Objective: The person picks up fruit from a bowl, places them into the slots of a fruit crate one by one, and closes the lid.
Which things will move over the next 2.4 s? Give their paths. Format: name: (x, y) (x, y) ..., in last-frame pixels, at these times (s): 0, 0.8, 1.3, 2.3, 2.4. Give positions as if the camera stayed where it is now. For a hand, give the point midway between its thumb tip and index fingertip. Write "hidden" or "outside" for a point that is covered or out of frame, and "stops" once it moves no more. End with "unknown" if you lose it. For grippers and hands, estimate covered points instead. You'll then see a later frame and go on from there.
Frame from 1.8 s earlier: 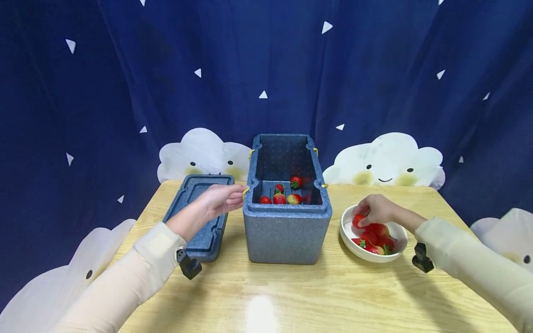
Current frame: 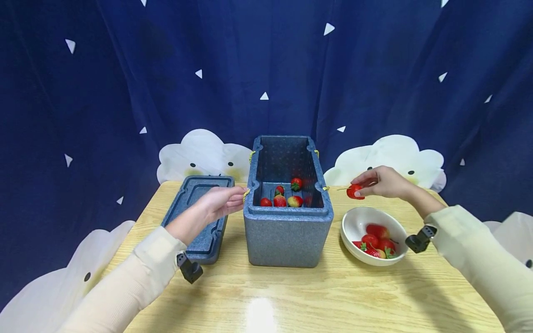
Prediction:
round red strawberry: (356, 191) (348, 174) (342, 168) (315, 148) (311, 146)
right hand: (357, 190) (351, 171) (346, 164) (318, 145) (314, 143)

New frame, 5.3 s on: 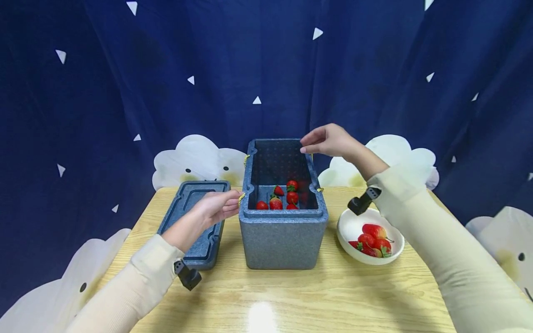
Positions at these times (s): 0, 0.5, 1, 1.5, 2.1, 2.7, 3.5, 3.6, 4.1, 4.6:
long red strawberry with pale top: (374, 231) (374, 231) (374, 231) (374, 231) (371, 232) (370, 232) (368, 228) (366, 227) (361, 221) (359, 212)
right hand: (304, 148) (337, 185) (352, 211) (362, 223) (373, 234) (370, 236) (370, 232) (368, 230) (364, 223) (361, 212)

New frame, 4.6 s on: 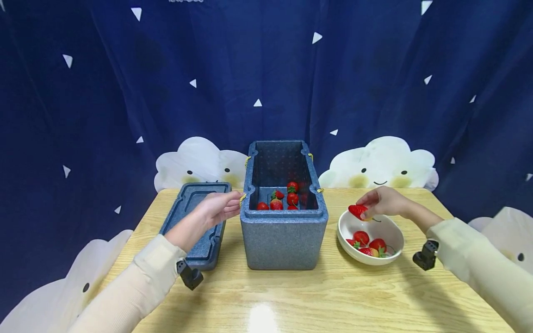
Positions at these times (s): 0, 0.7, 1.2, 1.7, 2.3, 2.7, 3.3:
long red strawberry with pale top: (359, 212) (355, 201) (348, 188) (341, 179) (329, 169) (320, 160) (305, 153)
right hand: (361, 212) (358, 202) (350, 188) (343, 178) (331, 168) (323, 160) (307, 151)

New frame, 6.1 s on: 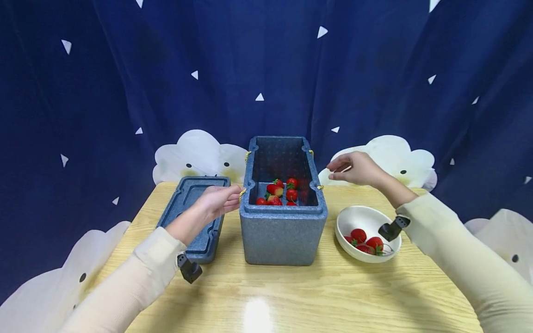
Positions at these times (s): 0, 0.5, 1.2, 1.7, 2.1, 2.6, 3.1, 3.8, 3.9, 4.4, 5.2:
red strawberry with stem: (358, 236) (358, 236) (358, 236) (356, 236) (352, 232) (351, 235) (353, 235) (350, 226) (350, 225) (347, 220) (345, 201)
right hand: (332, 174) (350, 203) (360, 233) (353, 234) (351, 231) (351, 233) (353, 233) (350, 227) (349, 225) (347, 221) (347, 201)

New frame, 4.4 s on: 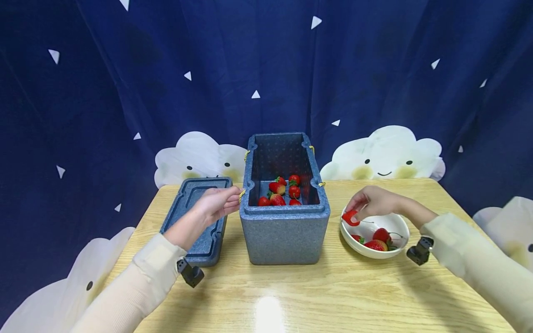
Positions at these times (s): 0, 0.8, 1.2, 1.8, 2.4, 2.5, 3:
red strawberry with stem: (351, 217) (348, 197) (347, 188) (340, 176) (328, 165) (326, 163) (311, 154)
right hand: (352, 218) (351, 197) (348, 186) (342, 175) (330, 164) (328, 162) (312, 152)

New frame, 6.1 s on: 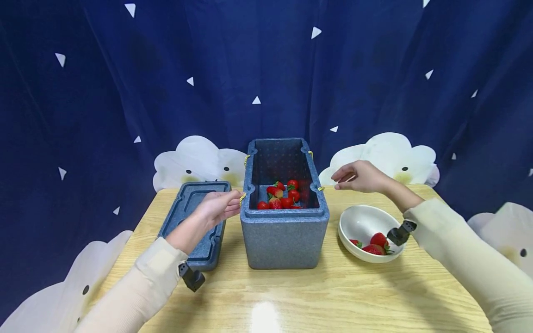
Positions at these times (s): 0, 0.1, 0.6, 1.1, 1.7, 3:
small red strawberry with green leaves: (356, 243) (356, 243) (356, 243) (355, 242) (355, 240) (355, 221)
right hand: (337, 185) (341, 193) (348, 224) (357, 243) (358, 239) (358, 220)

